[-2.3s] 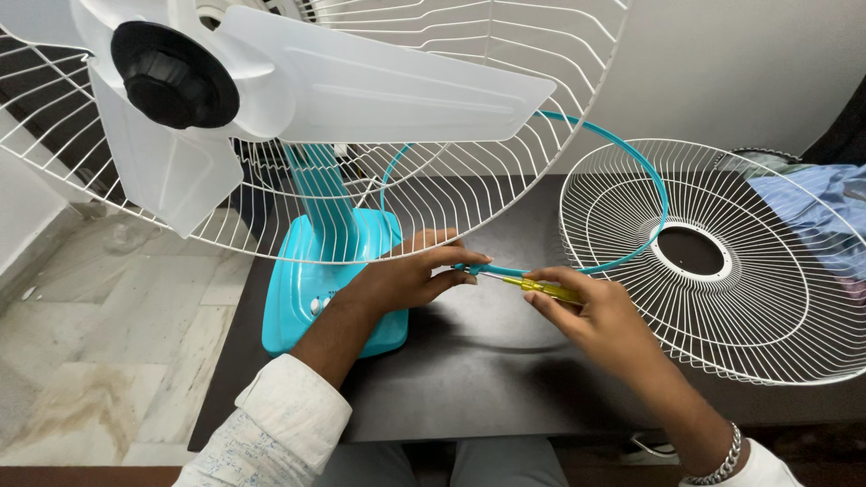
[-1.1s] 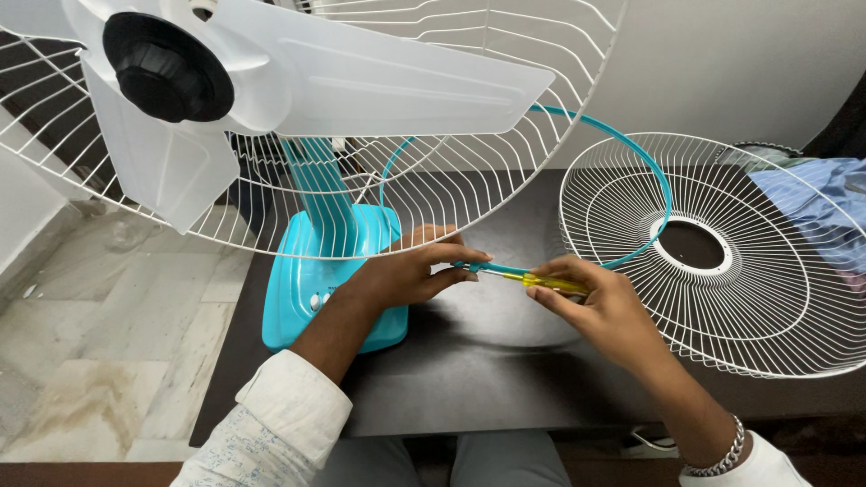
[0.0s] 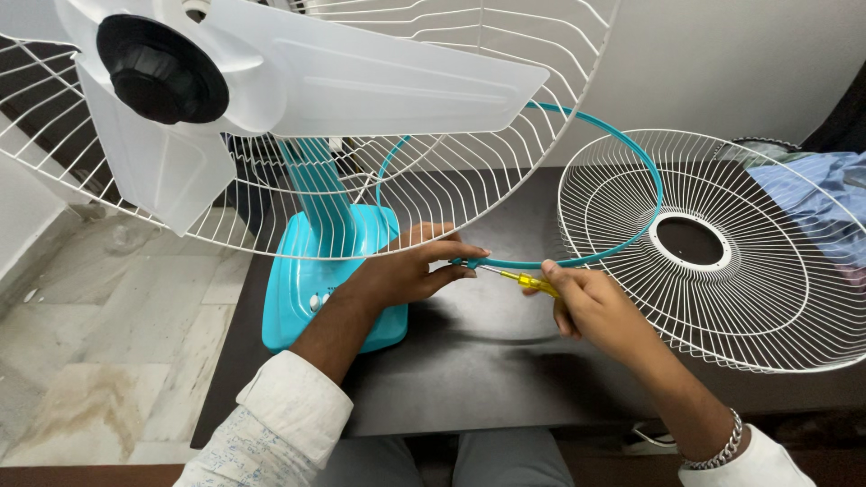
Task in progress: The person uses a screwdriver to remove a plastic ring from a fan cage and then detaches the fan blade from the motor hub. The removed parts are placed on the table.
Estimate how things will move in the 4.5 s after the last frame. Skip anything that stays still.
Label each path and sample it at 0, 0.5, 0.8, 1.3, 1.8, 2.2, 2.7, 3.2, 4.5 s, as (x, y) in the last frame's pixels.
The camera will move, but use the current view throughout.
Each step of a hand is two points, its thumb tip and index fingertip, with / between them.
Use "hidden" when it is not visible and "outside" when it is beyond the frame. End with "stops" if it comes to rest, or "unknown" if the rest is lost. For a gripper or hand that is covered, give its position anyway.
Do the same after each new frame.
teal plastic ring: (582, 260) (594, 262) (597, 264) (599, 261) (589, 269) (592, 270) (586, 267) (597, 275) (587, 263)
yellow-handled screwdriver: (528, 281) (532, 279) (529, 280) (527, 279) (525, 287) (526, 292) (527, 297) (538, 301) (534, 296)
right hand: (546, 268)/(532, 296) (539, 286)/(535, 284) (546, 272)/(536, 281) (543, 293)/(535, 280) (540, 291)/(526, 279) (554, 280)/(531, 299) (553, 284)/(525, 317) (543, 317)/(539, 301) (549, 306)/(545, 301)

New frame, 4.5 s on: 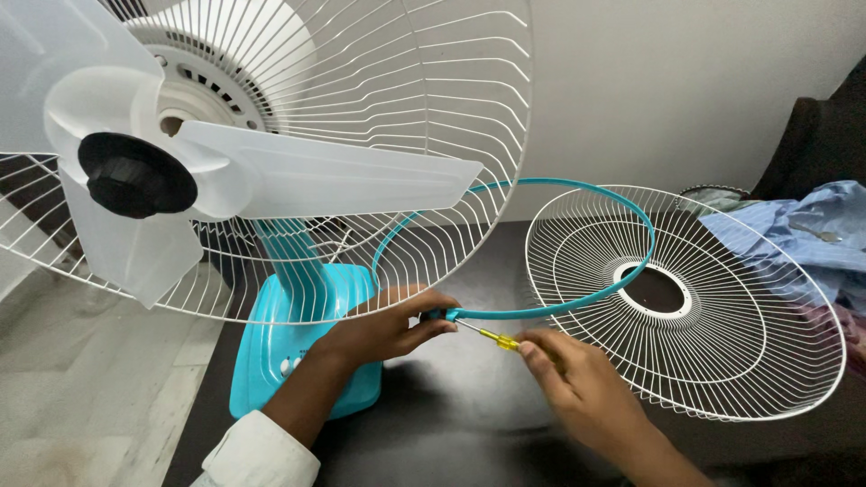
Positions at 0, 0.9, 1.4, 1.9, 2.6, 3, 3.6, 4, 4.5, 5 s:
teal plastic ring: (555, 308) (556, 320) (550, 315) (554, 323) (568, 322) (553, 317) (550, 316) (546, 311) (556, 318) (559, 313)
right hand: (521, 352)/(518, 346) (512, 352)/(495, 344) (517, 354)/(511, 345) (517, 342)/(500, 360) (513, 358)/(506, 342) (523, 341)/(510, 365) (510, 359)/(510, 363) (529, 359)/(520, 359) (522, 369)/(509, 359) (515, 369)/(505, 359)

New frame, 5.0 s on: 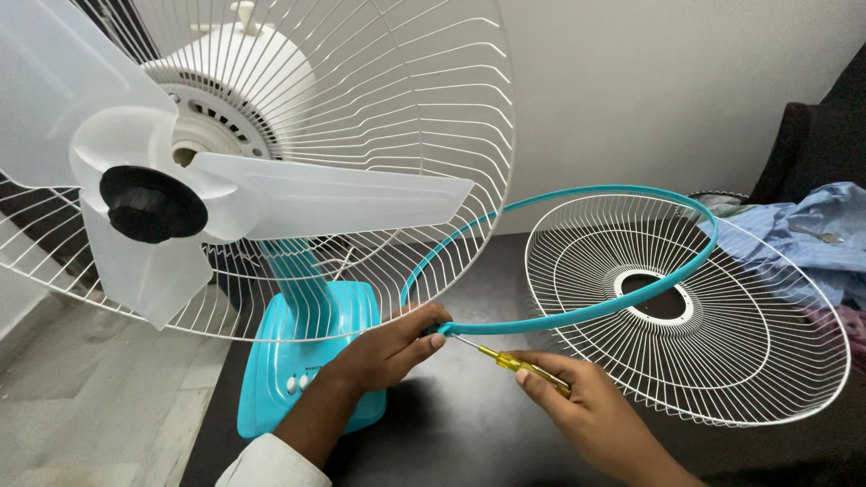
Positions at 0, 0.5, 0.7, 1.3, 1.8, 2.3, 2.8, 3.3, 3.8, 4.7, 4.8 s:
teal plastic ring: (558, 319) (562, 333) (561, 335) (553, 337) (554, 338) (552, 332) (547, 330) (561, 323) (549, 334) (577, 330) (534, 324)
left hand: (442, 338)/(447, 332) (447, 340)/(451, 334) (450, 341)/(454, 334) (455, 348)/(458, 333) (456, 348)/(458, 333) (456, 348)/(458, 330) (457, 343)/(458, 327) (459, 344)/(460, 329) (458, 345)/(460, 328) (456, 341)/(458, 326) (456, 338)/(457, 323)
right hand: (517, 377)/(508, 367) (528, 360)/(510, 378) (529, 359)/(509, 375) (528, 354)/(525, 379) (540, 345)/(509, 371) (524, 362)/(511, 352) (525, 356)/(519, 382) (515, 363)/(521, 358) (519, 359)/(511, 371) (517, 358)/(523, 342) (518, 349)/(528, 341)

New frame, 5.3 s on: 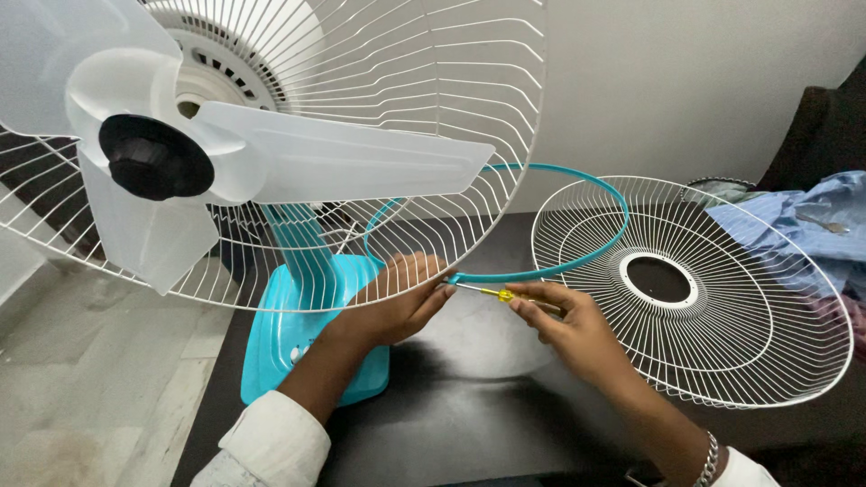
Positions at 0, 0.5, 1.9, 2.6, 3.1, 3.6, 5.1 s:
teal plastic ring: (536, 273) (460, 247) (501, 236) (548, 313) (544, 312) (542, 307) (536, 289)
yellow-handled screwdriver: (507, 296) (482, 249) (481, 266) (513, 329) (508, 330) (508, 328) (511, 321)
left hand: (451, 291)/(450, 276) (421, 265)/(421, 248) (423, 272)/(417, 261) (456, 333)/(450, 320) (452, 329)/(446, 321) (452, 325)/(444, 317) (451, 313)/(449, 295)
right hand: (518, 307)/(508, 293) (488, 241)/(485, 250) (496, 253)/(483, 269) (524, 319)/(514, 338) (517, 334)/(507, 337) (524, 319)/(504, 334) (522, 332)/(516, 338)

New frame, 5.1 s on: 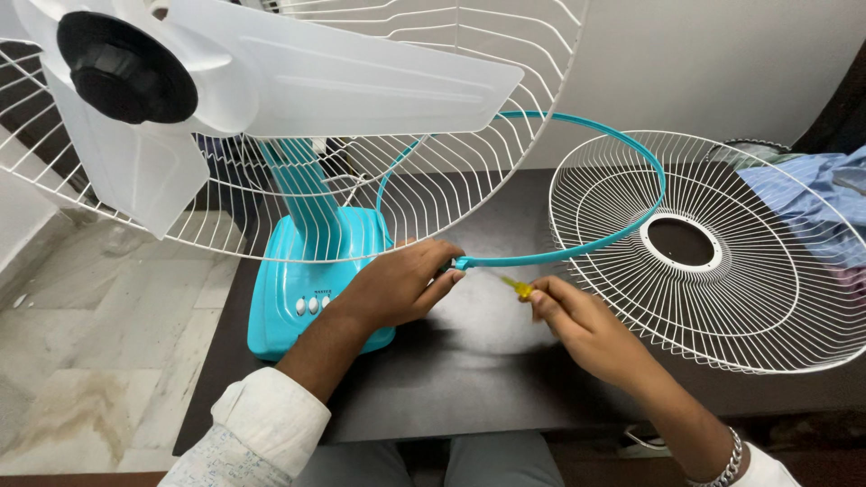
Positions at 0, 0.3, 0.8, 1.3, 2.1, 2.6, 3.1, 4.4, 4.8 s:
teal plastic ring: (552, 256) (559, 251) (559, 267) (560, 267) (559, 275) (554, 274) (552, 278) (579, 268) (549, 273)
yellow-handled screwdriver: (522, 289) (545, 274) (518, 305) (525, 300) (525, 299) (521, 298) stops
left hand: (460, 276)/(459, 258) (458, 275)/(458, 259) (463, 288)/(460, 266) (467, 288)/(461, 268) (466, 294)/(467, 270) (464, 294)/(460, 275) (463, 295)/(460, 274) (458, 288)/(458, 268) (458, 287)/(458, 266)
right hand: (534, 300)/(526, 307) (563, 272)/(551, 309) (511, 316)/(509, 317) (514, 314)/(516, 306) (535, 302)/(511, 297) (540, 288)/(526, 298) (530, 288)/(535, 317) (536, 287)/(521, 293) (531, 292)/(516, 311)

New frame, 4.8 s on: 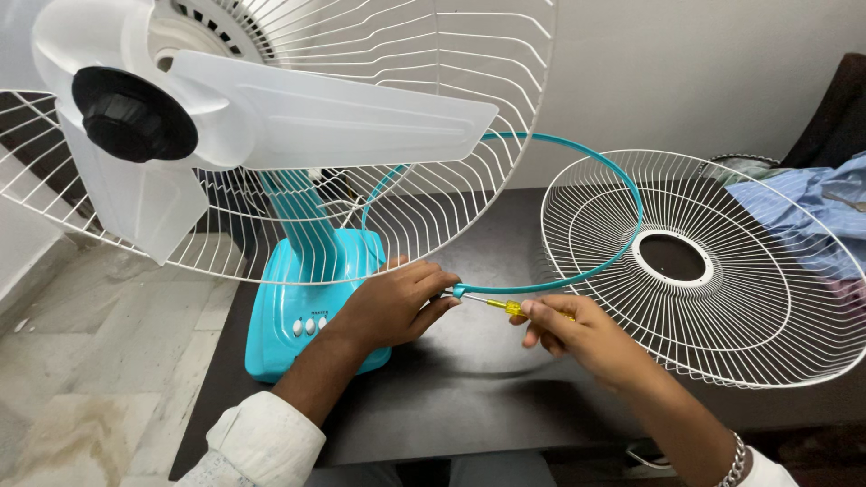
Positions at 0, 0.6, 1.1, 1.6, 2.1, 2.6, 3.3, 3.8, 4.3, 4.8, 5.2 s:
teal plastic ring: (544, 287) (545, 285) (517, 291) (530, 290) (539, 290) (546, 293) (547, 290) (546, 286) (561, 287) (533, 294) (525, 290)
right hand: (528, 306)/(514, 325) (529, 304)/(521, 334) (526, 308)/(519, 305) (526, 316)/(520, 311) (523, 316)/(517, 327) (531, 307)/(518, 328) (519, 321)/(516, 326) (519, 318)/(514, 325) (521, 315)/(512, 307) (525, 311)/(516, 321) (520, 321)/(518, 314)

